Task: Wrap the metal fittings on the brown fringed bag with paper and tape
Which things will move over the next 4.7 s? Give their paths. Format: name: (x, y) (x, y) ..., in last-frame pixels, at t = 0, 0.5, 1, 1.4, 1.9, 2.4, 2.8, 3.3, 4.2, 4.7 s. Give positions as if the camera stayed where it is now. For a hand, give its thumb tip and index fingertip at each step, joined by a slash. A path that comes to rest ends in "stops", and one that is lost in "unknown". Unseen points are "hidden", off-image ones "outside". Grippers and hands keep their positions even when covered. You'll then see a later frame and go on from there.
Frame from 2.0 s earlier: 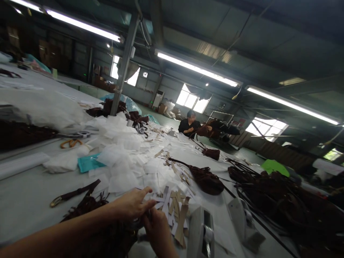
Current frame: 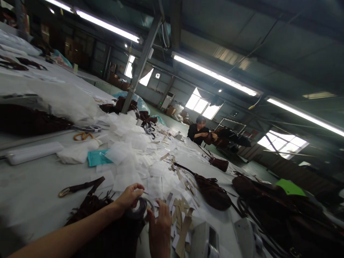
coiled plastic-wrapped strap: (137, 208) (128, 191) (125, 196) (116, 194) (114, 201) (109, 204) (108, 206) (106, 211) (104, 203) (98, 207)
left hand: (146, 190)/(144, 191) (139, 178)/(137, 177) (139, 180)/(136, 181) (132, 179)/(128, 181) (133, 185)/(128, 187) (128, 187)/(122, 192) (124, 190)/(119, 196) (123, 194)/(116, 201) (119, 187)/(121, 189) (114, 192)/(116, 191)

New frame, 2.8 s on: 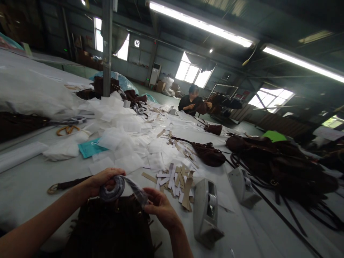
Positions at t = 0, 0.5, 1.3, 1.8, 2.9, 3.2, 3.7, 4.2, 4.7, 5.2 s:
coiled plastic-wrapped strap: (112, 188) (113, 192) (108, 186) (101, 191) (116, 195) (114, 192) (113, 196) (116, 199) (117, 205) (121, 215)
brown and white paper strip: hidden hidden hidden hidden hidden hidden (168, 172) (169, 191) (171, 222) (171, 244)
left hand: (126, 171)/(122, 177) (126, 175)/(121, 182) (118, 170)/(122, 171) (114, 175)/(117, 174) (122, 180)/(122, 177) (120, 177)/(119, 177) (113, 182)/(116, 178) (116, 184)/(118, 178) (118, 191)/(119, 182) (122, 201)/(125, 188)
right hand: (145, 210)/(143, 189) (149, 199)/(144, 191) (147, 199)/(145, 197) (160, 194)/(156, 190) (121, 189)/(124, 190) (141, 184)/(141, 177) (169, 169)/(169, 169) unknown

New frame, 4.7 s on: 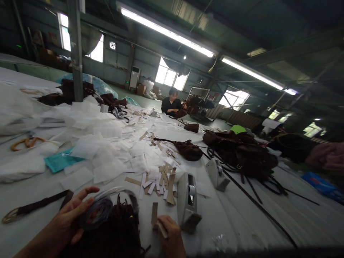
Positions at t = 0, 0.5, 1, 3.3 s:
coiled plastic-wrapped strap: (97, 212) (102, 220) (101, 223) (132, 201)
brown and white paper strip: (155, 216) (157, 238) (156, 217) (134, 191)
left hand: (97, 197)/(99, 188) (102, 205)/(105, 194) (101, 205)/(104, 195) (133, 206)/(129, 185)
right hand: (164, 226)/(155, 217) outside/(156, 239) (157, 219)/(156, 219) (142, 198)/(139, 229)

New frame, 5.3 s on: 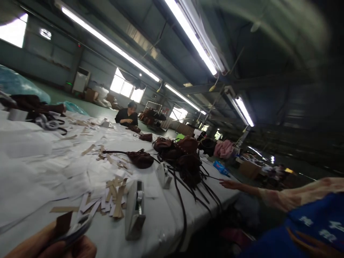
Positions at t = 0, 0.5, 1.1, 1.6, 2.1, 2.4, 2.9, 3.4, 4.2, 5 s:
coiled plastic-wrapped strap: hidden (63, 233) (47, 236) outside (40, 250) outside outside outside outside outside
brown and white paper strip: hidden (49, 227) (34, 257) outside (34, 257) (39, 249) outside outside outside outside

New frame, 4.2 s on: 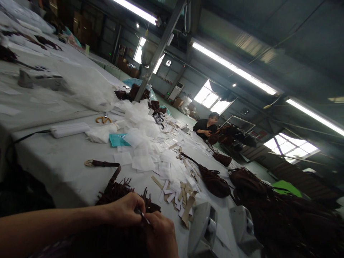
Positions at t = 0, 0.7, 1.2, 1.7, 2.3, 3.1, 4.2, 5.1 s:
coiled plastic-wrapped strap: (145, 219) (152, 215) (153, 211) (158, 232) (150, 224) (148, 222) (147, 229) (149, 229)
brown and white paper strip: (143, 216) (147, 219) (151, 208) (154, 233) (146, 223) (142, 221) (148, 232) (145, 229)
left hand: (142, 220)/(144, 220) (151, 208)/(149, 208) (154, 204)/(151, 207) (158, 231)/(157, 225) (149, 223)/(149, 218) (146, 221)/(145, 215) (143, 237)/(151, 216) (148, 234)/(148, 226)

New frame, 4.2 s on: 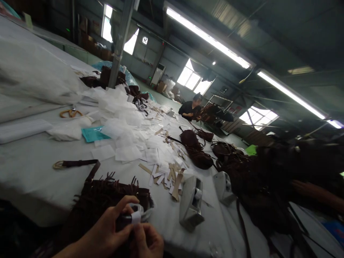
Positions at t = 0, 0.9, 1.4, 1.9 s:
coiled plastic-wrapped strap: (134, 214) (137, 213) (141, 210) (136, 208)
brown and white paper strip: (136, 216) (134, 214) (137, 211) (134, 208)
left hand: (130, 223)/(137, 201) (136, 219)/(137, 211) (137, 211)/(138, 205) (135, 204)/(133, 193)
right hand: (141, 222)/(133, 232) (141, 221)/(132, 232) (137, 217)/(139, 212) (139, 214)/(143, 211)

